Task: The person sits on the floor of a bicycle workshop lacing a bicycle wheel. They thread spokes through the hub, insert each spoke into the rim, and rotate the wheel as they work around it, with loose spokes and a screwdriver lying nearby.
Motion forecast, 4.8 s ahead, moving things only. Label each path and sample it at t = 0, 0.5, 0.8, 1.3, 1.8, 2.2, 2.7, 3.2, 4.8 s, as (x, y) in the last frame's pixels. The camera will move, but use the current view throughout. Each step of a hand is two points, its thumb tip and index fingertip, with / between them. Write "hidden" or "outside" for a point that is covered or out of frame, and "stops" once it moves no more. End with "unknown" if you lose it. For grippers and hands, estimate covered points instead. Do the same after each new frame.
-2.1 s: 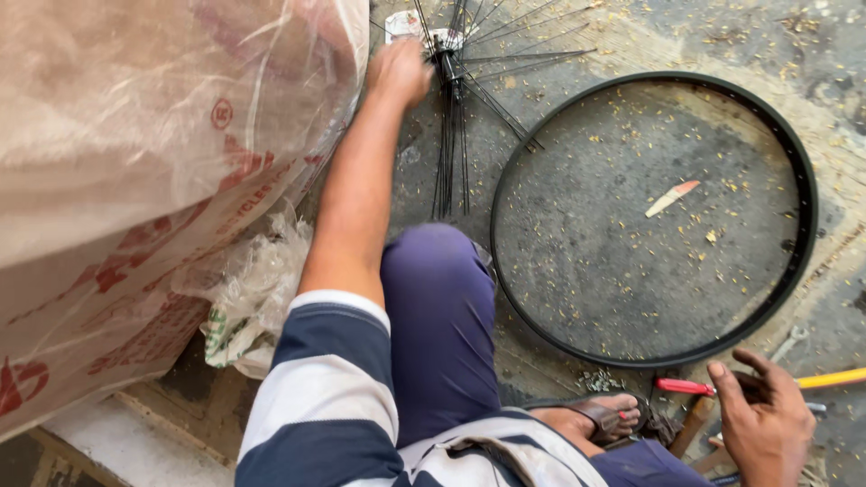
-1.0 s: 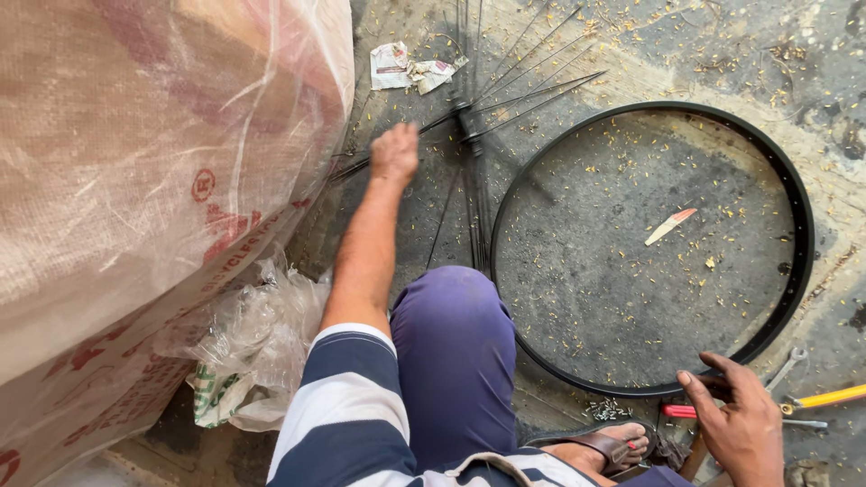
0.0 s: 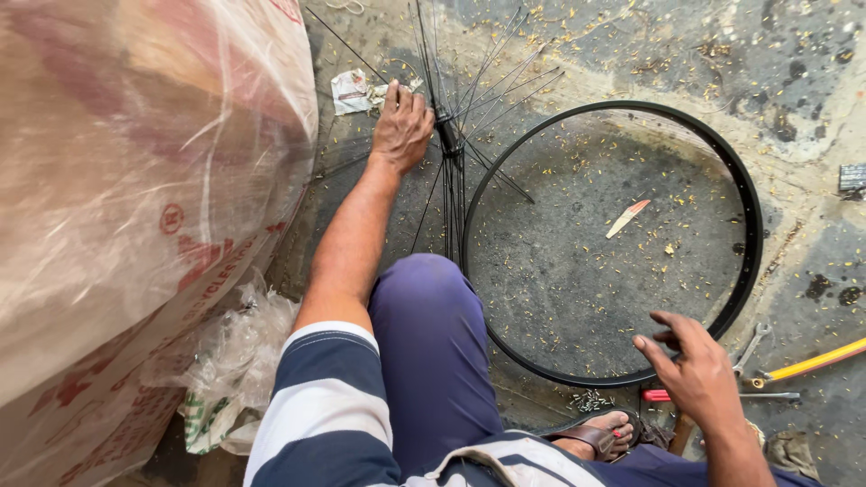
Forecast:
black wheel hub with spokes: (447, 135) (436, 65) (491, 127) (577, 258) (612, 292) (633, 326) (637, 316) (631, 317) (646, 348)
left hand: (424, 116)/(419, 111) (402, 39)/(399, 22) (469, 93)/(468, 78) (552, 239)/(551, 227) (578, 269)/(573, 262) (597, 297)/(599, 289) (600, 303)/(614, 289) (600, 305)/(617, 301) (599, 300)/(612, 297)
right hand: (638, 341)/(657, 316) (649, 341)/(670, 309) (658, 361)/(684, 331) (633, 407)/(650, 384) (599, 406)/(611, 391) (621, 387)/(638, 392) (636, 353)/(653, 356) (655, 307)/(663, 313) (752, 350)/(741, 353)

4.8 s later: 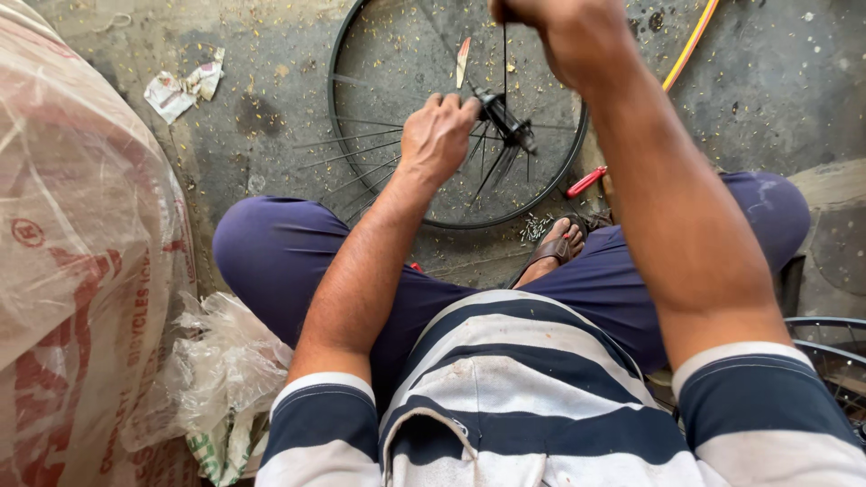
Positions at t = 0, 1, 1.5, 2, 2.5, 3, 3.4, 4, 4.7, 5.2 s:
black wheel hub with spokes: (503, 120) (490, 98) (497, 113) (513, 123) (495, 120) (497, 129) (493, 135) (510, 58) outside (570, 51)
left hand: (459, 119)/(466, 110) (450, 103)/(449, 97) (450, 102)/(470, 79) (493, 103)/(506, 80) (475, 90)/(481, 71) (500, 101)/(511, 77) (509, 85)/(518, 66) (438, 77)/(477, 40) (481, 159)/(476, 141) (509, 79)/(487, 67)
right hand: (517, 18)/(512, 26) (495, 154)/(470, 143) (544, 157)/(536, 90) (550, 106)/(535, 68) (545, 139)/(548, 73) (511, 147)/(500, 97) (510, 192)/(486, 150) (600, 63)/(617, 51) outside outside

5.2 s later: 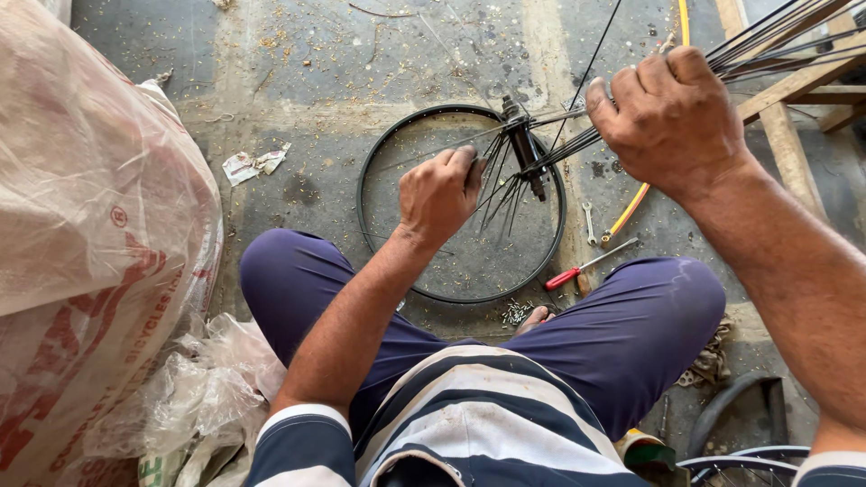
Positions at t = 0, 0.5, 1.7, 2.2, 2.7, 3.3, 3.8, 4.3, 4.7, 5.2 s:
black wheel hub with spokes: (522, 146) (502, 180) (519, 153) (501, 193) (513, 222) (435, 182) (428, 204) (461, 204) (461, 197) (493, 186)
left hand: (485, 164)/(472, 157) (460, 115)/(462, 102) (489, 174)/(485, 168) (528, 110)/(525, 101) (559, 181)/(549, 131) (440, 88)/(441, 127) (448, 139)/(454, 167) (486, 154)/(497, 129) (505, 94)/(499, 122) (521, 51)/(521, 40)
right hand: (611, 95)/(603, 83) (576, 131)/(574, 120) (601, 95)/(611, 105) (570, 128)/(583, 123) (545, 112)/(576, 121) (509, 183)/(514, 153) (494, 168)/(488, 169) (491, 137)/(481, 112) (519, 173)/(516, 144) (552, 184)/(490, 149)

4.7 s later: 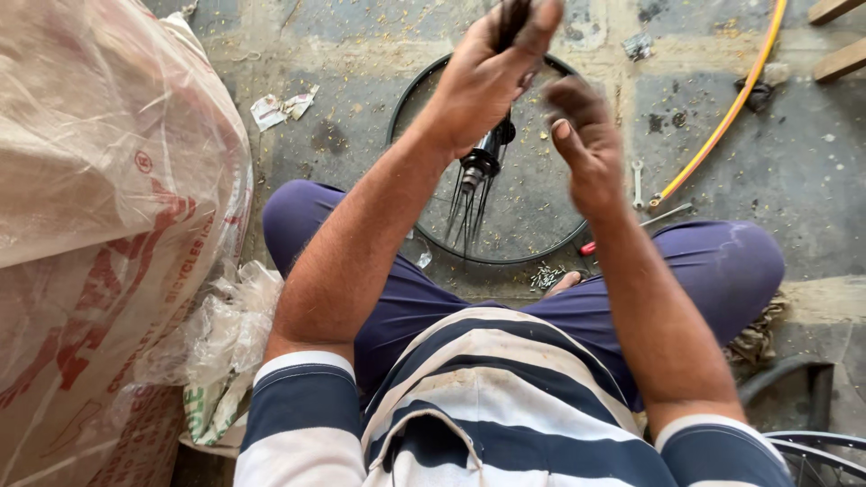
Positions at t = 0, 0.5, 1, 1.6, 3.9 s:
black wheel hub with spokes: (487, 149) (525, 137) (534, 132) (531, 112) hidden
left hand: (545, 23)/(538, 60) outside outside outside unknown
right hand: (557, 122)/(557, 88) (594, 137)/(526, 93) (506, 186)/(487, 144) (549, 140)/(533, 113) (490, 250)/(479, 226)

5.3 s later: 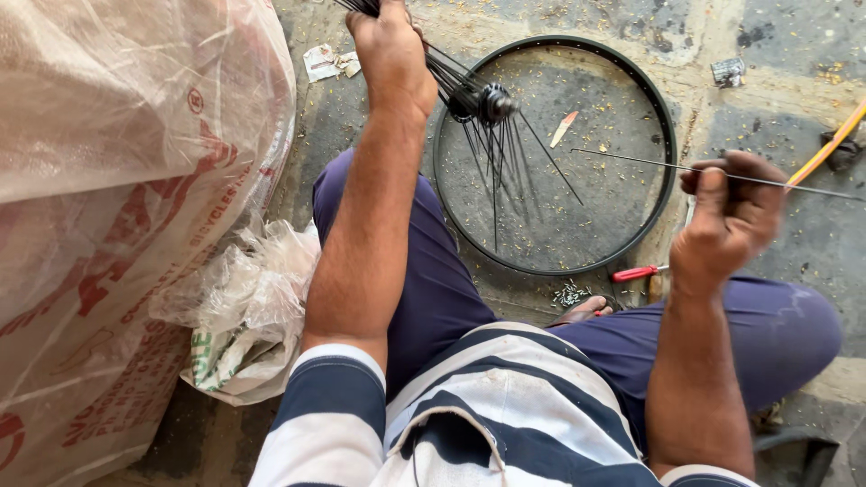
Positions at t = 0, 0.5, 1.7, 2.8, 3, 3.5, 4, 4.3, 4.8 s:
black wheel hub with spokes: (484, 104) (499, 104) (506, 124) (525, 135) (603, 153) (563, 114) (533, 142) (546, 155) (562, 157)
single thin black spoke: (717, 173) (748, 213) (687, 223) hidden hidden hidden hidden hidden hidden
left hand: outside/(389, 2) outside/(401, 6) outside/(418, 3) outside outside outside (555, 26)/(544, 43) (565, 86)/(556, 95) (541, 187)/(518, 183)
right hand: (714, 167)/(728, 164) (750, 212)/(787, 214) (591, 181)/(581, 173) (701, 131)/(633, 71) (679, 99)/(581, 81) (523, 229)/(519, 179) (512, 216)/(516, 216) (528, 212)/(531, 223) (528, 204)/(527, 210)

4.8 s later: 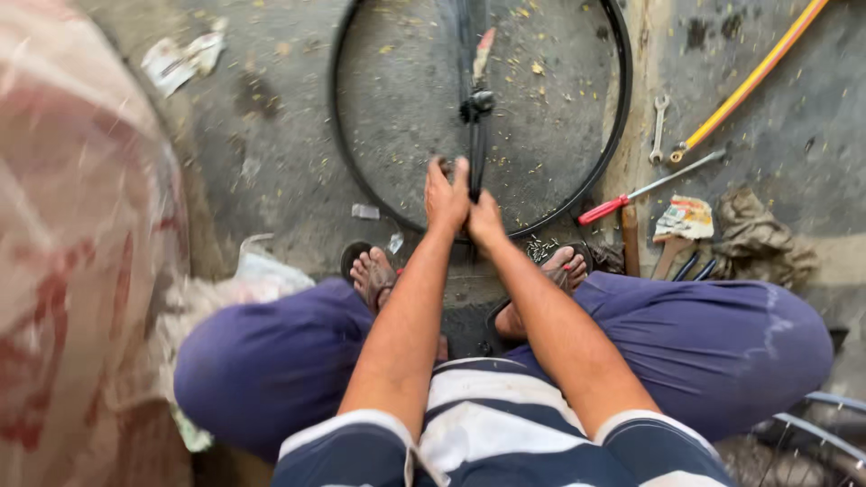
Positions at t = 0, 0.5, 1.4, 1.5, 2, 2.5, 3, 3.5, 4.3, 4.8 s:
left hand: (463, 149)/(441, 144) (480, 165)/(448, 137) (471, 166)/(470, 164) (473, 165)/(473, 162) (478, 158)/(473, 155) (472, 157)/(463, 133) (493, 155)/(488, 146) (487, 139)/(488, 136) (479, 141)/(486, 135) (479, 140)/(480, 137)
right hand: (452, 175)/(456, 179) (440, 171)/(441, 172) (449, 111)/(449, 108) (450, 111)/(452, 107) (481, 115)/(487, 101) (444, 121)/(449, 121) (487, 94)/(489, 94) (495, 98)/(499, 89) (501, 89)/(496, 81) (505, 87)/(502, 89)

